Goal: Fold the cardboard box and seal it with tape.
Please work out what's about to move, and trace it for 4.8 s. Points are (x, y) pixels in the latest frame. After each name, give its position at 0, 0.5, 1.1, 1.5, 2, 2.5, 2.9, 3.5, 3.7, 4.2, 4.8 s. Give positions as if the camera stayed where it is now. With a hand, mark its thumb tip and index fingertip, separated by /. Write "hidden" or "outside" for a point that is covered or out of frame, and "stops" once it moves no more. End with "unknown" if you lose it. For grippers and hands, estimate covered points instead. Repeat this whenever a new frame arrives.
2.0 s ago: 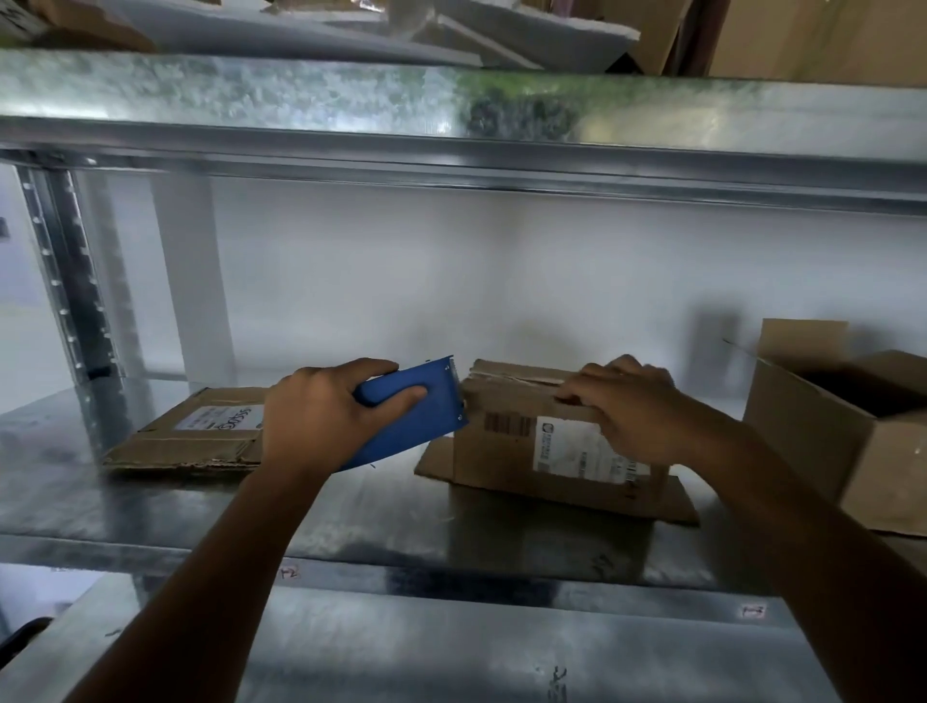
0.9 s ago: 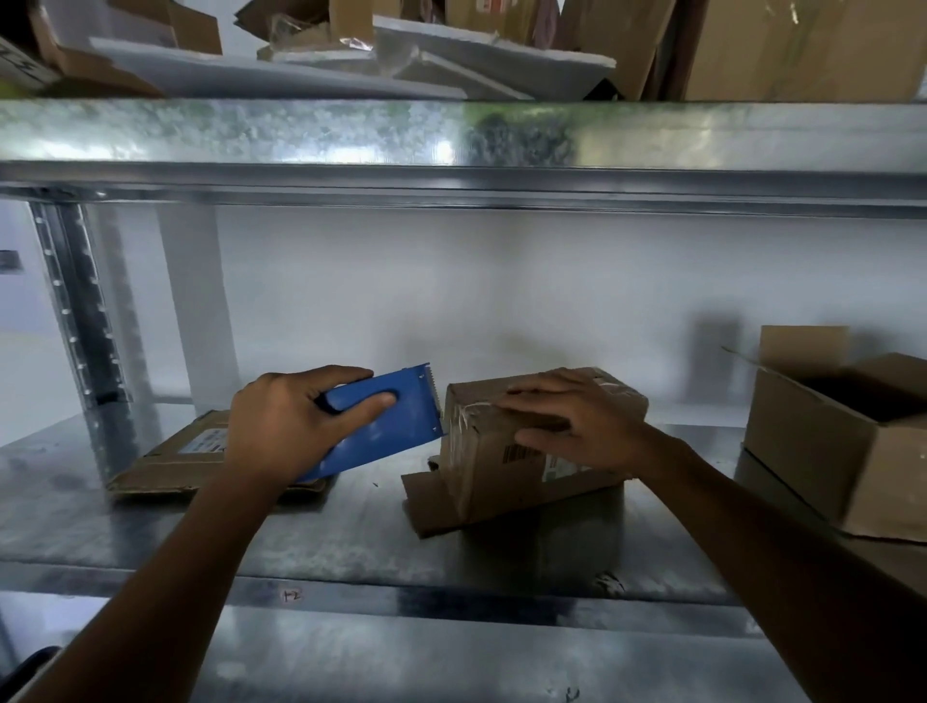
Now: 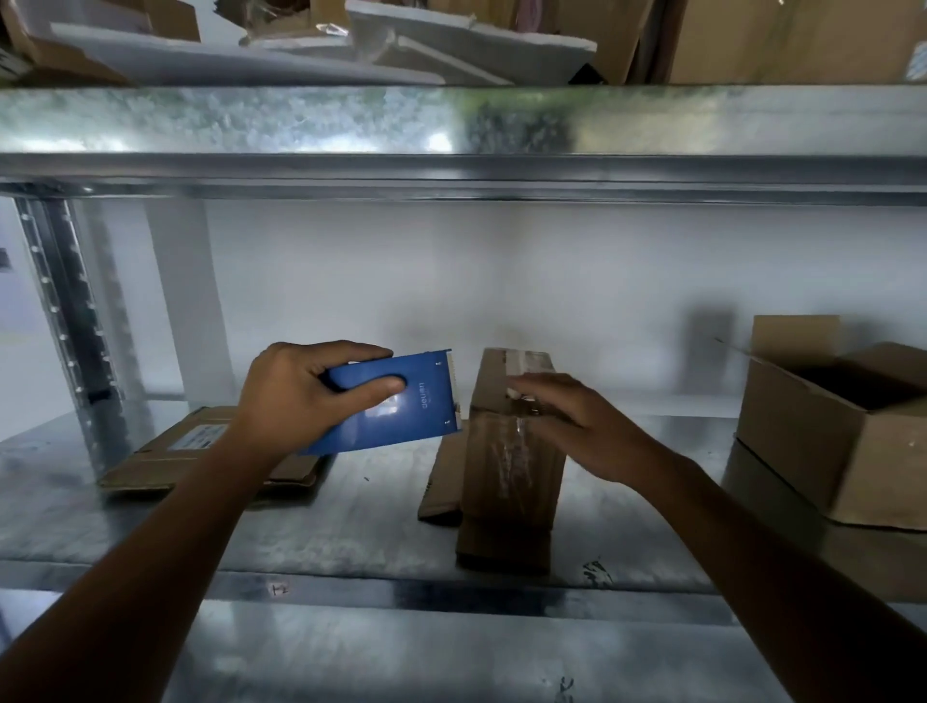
blue tape dispenser: (382, 403) (421, 387) (427, 378) (422, 387) (411, 380) (379, 365) (389, 367) (375, 407) (371, 407) (369, 406) (387, 403)
left hand: (398, 378)/(388, 350) (430, 361)/(424, 334) (404, 347)/(425, 316) (402, 355)/(422, 326) (414, 361)/(431, 334) (408, 333)/(419, 331) (414, 326)/(424, 335) (400, 376)/(403, 382) (387, 372)/(395, 376) (386, 372)/(394, 374) (426, 374)/(409, 371)
right hand: (527, 416)/(505, 387) (521, 359)/(503, 343) (492, 388)/(477, 373) (493, 364)/(489, 387) (551, 361)/(548, 400) (614, 405)/(598, 426) (604, 413)/(589, 431) (570, 421)/(572, 460) (588, 407)/(591, 412) (495, 412)/(478, 383) (464, 413)/(465, 395)

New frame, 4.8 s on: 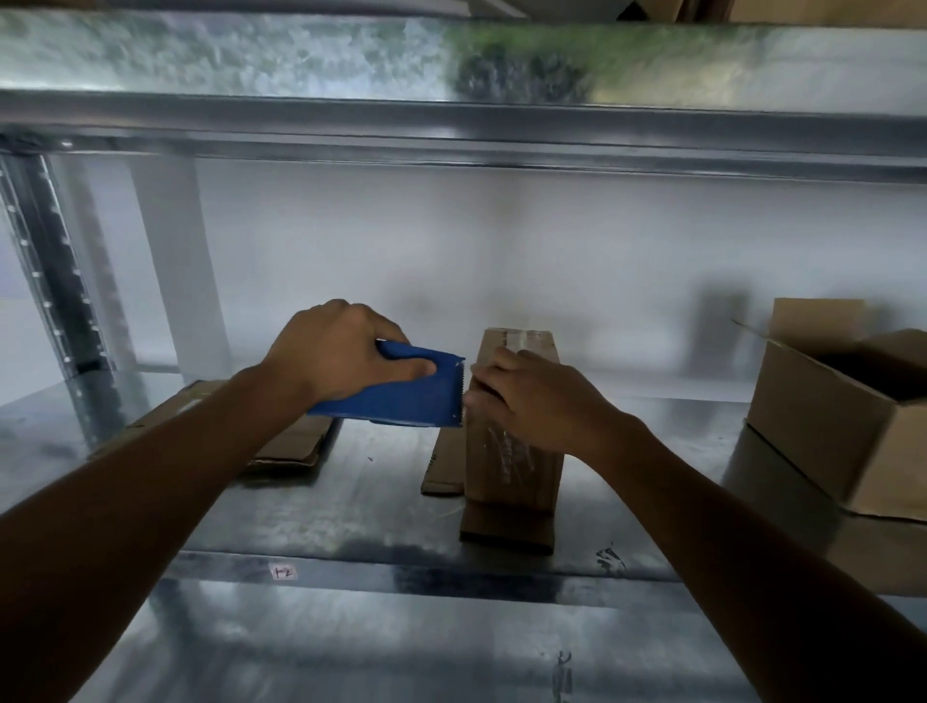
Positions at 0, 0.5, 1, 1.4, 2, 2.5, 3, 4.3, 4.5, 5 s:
blue tape dispenser: (391, 387) (350, 402) (372, 401) (395, 432) (362, 458) (387, 458) stops
long narrow cardboard box with white label: (513, 438) (516, 441) (509, 441) (523, 436) (538, 434) (537, 432) (526, 424) (557, 421) (547, 416) (544, 415)
left hand: (433, 356)/(413, 352) (384, 375)/(344, 373) (387, 380)/(348, 392) (407, 407)/(369, 406) (441, 391)/(417, 388) (569, 407)/(543, 379) (559, 392)/(518, 373) (595, 377)/(544, 383) (575, 363)/(535, 380) (528, 376)/(464, 325)
right hand: (471, 398)/(472, 378) (474, 402)/(473, 385) (465, 395)/(480, 389) (485, 384)/(496, 386) (528, 356)/(512, 334) (619, 392)/(589, 391) (604, 426)/(580, 407) (602, 346)/(575, 352) (594, 342)/(562, 351) (580, 404)/(593, 362)

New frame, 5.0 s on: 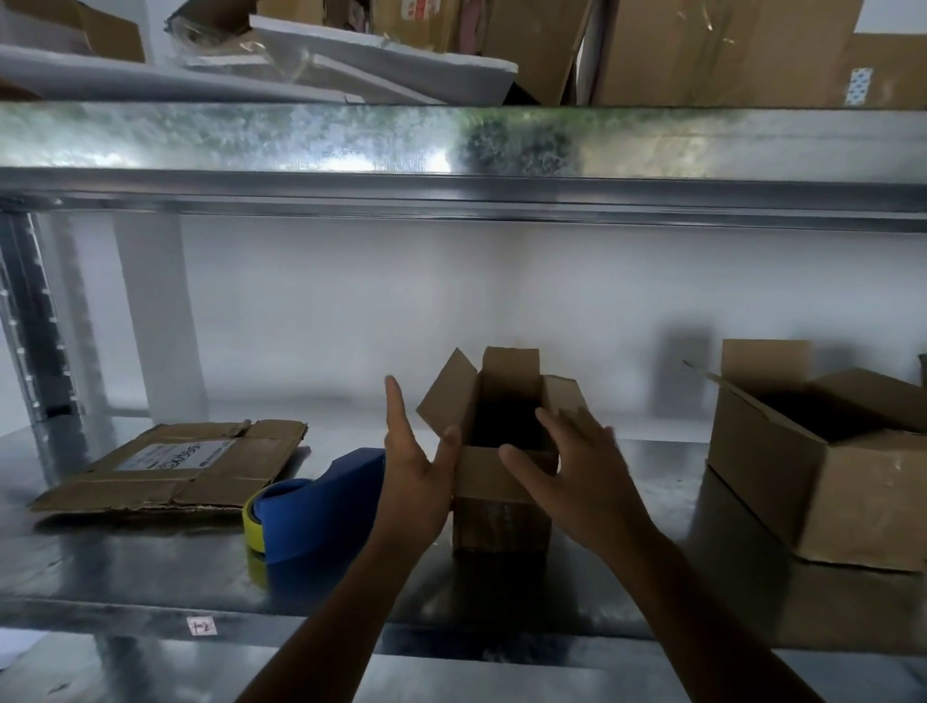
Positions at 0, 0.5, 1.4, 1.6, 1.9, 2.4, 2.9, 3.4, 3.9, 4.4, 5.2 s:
long narrow cardboard box with white label: (504, 457) (537, 453) (689, 466) (709, 466) (721, 467) (721, 447) stops
small cardboard box with handwritten label: (177, 464) (177, 464) (177, 464) (177, 464) (177, 464) (177, 464) (177, 464) (214, 466) (260, 469) (238, 474) (188, 454)
left hand: (459, 418)/(397, 369) (509, 432)/(468, 416) (679, 441)/(687, 440) (706, 437)/(710, 437) (728, 437)/(727, 433) (646, 426)/(616, 393) (267, 462)/(261, 448) (51, 475)/(55, 483) (126, 470)/(109, 462) (95, 469)/(86, 453) (10, 446)/outside
right hand: (507, 446)/(533, 403) (570, 440)/(625, 389) (827, 402)/(809, 371) (785, 410)/(780, 379) (784, 425)/(781, 383) (677, 410)/(670, 361) (344, 460)/(356, 408) (125, 457)/(183, 421) (175, 467)/(222, 458) (167, 466)/(214, 446) (95, 431)/(146, 404)

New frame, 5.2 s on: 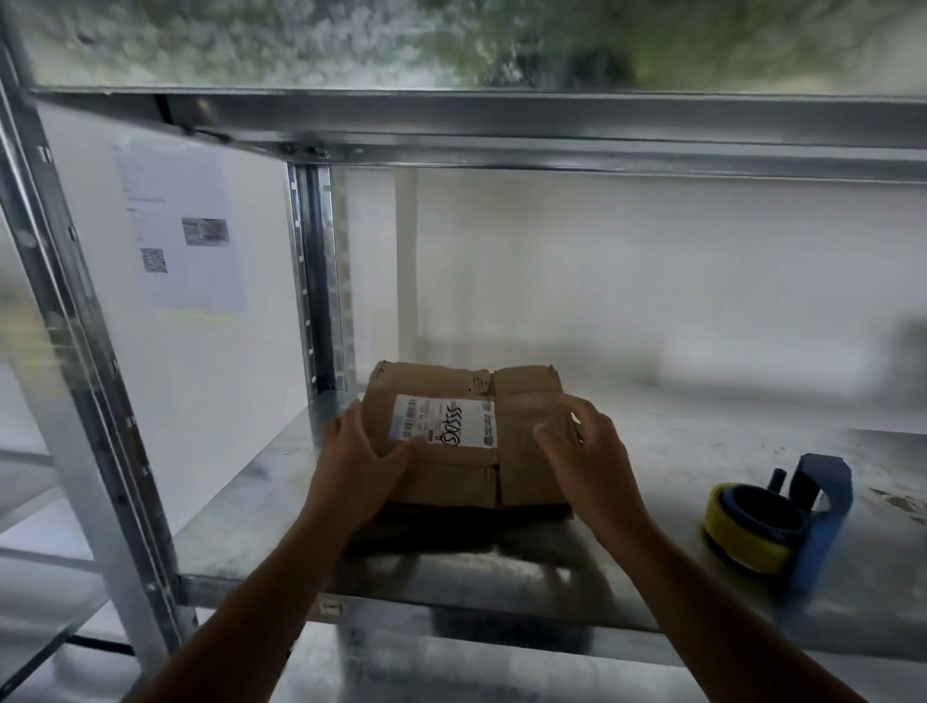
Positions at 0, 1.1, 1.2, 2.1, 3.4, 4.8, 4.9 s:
small cardboard box with handwritten label: (463, 433) (596, 419) (609, 432) (667, 430) (776, 427) (737, 428) (736, 432)
left hand: (432, 436)/(376, 402) (674, 490)/(568, 435) (744, 540)/(607, 454) outside/(815, 474) outside outside outside
right hand: (535, 424)/(552, 392) (847, 457)/(838, 415) outside/(894, 431) outside outside outside outside

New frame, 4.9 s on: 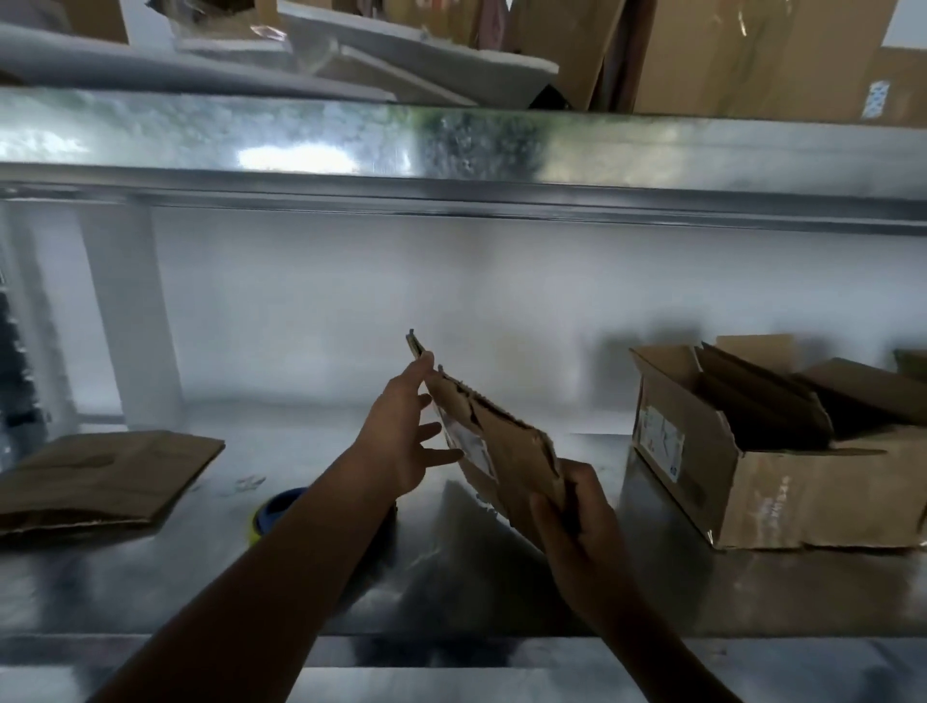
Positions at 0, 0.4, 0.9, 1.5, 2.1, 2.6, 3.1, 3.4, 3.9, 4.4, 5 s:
small cardboard box with handwritten label: (492, 442) (485, 448) (477, 453) (467, 416) (464, 437) (460, 455) (465, 468) (466, 471) (474, 482) (469, 488) (482, 489)
left hand: (437, 354)/(443, 373) (435, 402)/(455, 398) (427, 378)/(452, 371) (398, 370)/(424, 337) (398, 363)/(426, 312) (453, 428)/(465, 404) (466, 427)/(464, 420) (459, 401)/(460, 349) (468, 427)/(472, 421) (459, 423)/(471, 431) (470, 420)/(479, 429)
right hand: (532, 491)/(531, 477) (514, 466)/(507, 456) (431, 412)/(452, 362) (568, 365)/(555, 376) (533, 386)/(520, 320) (527, 386)/(519, 326) (490, 388)/(485, 358) (491, 423)/(476, 385) (501, 437)/(488, 408) (459, 443)/(460, 437) (482, 462)/(475, 428)

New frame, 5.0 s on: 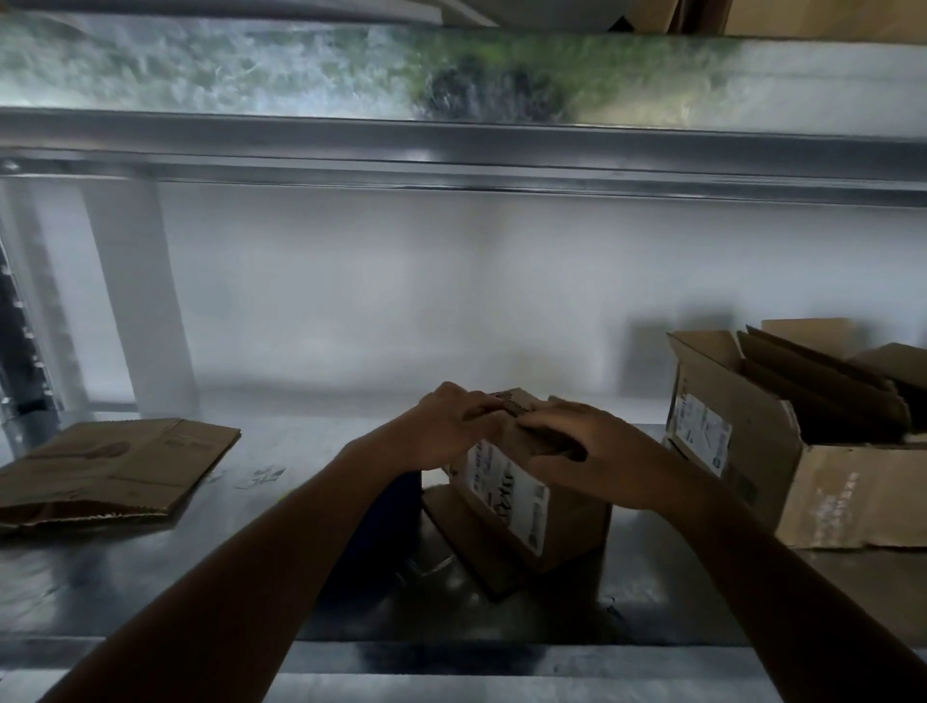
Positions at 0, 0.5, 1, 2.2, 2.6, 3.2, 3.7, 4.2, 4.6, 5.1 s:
blue tape dispenser: (380, 529) (380, 529) (360, 530) (318, 436) (403, 382) (426, 405) (427, 404) (401, 393) (385, 386) (365, 396)
small cardboard box with handwritten label: (521, 486) (545, 492) (526, 491) (491, 490) (489, 490) (492, 490) (492, 490) (492, 490) (492, 490) (479, 494)
left hand: (506, 411)/(514, 420) (494, 436)/(481, 410) (393, 516)/(369, 471) (344, 434)/(329, 393) (420, 396)/(422, 332) (441, 410)/(445, 356) (446, 405)/(452, 361) (432, 391)/(441, 357) (423, 389)/(423, 372) (423, 377)/(405, 387)
right hand: (525, 457)/(511, 419) (543, 434)/(536, 410) (529, 426)/(522, 411) (493, 429)/(489, 414) (495, 431)/(483, 408) (495, 402)/(494, 380) (505, 394)/(505, 408) (556, 391)/(557, 407) (577, 388)/(572, 411) (561, 414)/(556, 422)

